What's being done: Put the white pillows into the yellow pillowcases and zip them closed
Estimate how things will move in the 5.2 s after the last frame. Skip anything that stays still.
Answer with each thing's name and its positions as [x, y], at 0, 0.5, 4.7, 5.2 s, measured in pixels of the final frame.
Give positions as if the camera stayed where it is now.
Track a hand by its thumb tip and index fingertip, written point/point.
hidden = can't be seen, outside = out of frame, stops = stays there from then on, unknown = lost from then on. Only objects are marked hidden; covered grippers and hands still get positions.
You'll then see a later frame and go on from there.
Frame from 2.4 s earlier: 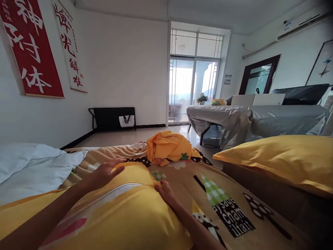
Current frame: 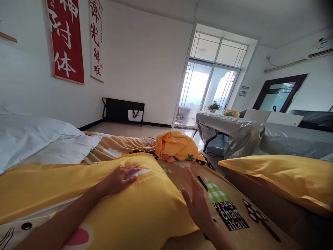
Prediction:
pillow in yellow rabbit pillowcase: [112, 205] [107, 208] [93, 216] [93, 217]
right hand: [182, 188]/[187, 171] [180, 216]/[179, 200] outside outside

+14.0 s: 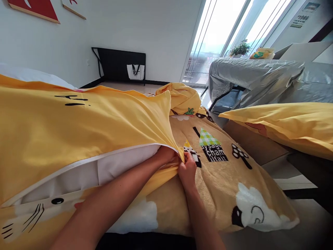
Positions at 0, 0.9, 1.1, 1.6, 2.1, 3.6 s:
pillow in yellow rabbit pillowcase: [91, 146] [83, 146] [81, 151] [74, 148] [91, 166] [117, 152]
right hand: [179, 158]/[179, 155] [176, 154]/[176, 158] [185, 154]/[185, 151] [175, 155]/[174, 156] [192, 179]/[189, 173] [214, 134]/[207, 136]

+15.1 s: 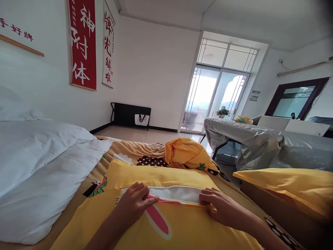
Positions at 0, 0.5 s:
right hand: [213, 210]/[207, 212] [212, 195]/[208, 195]

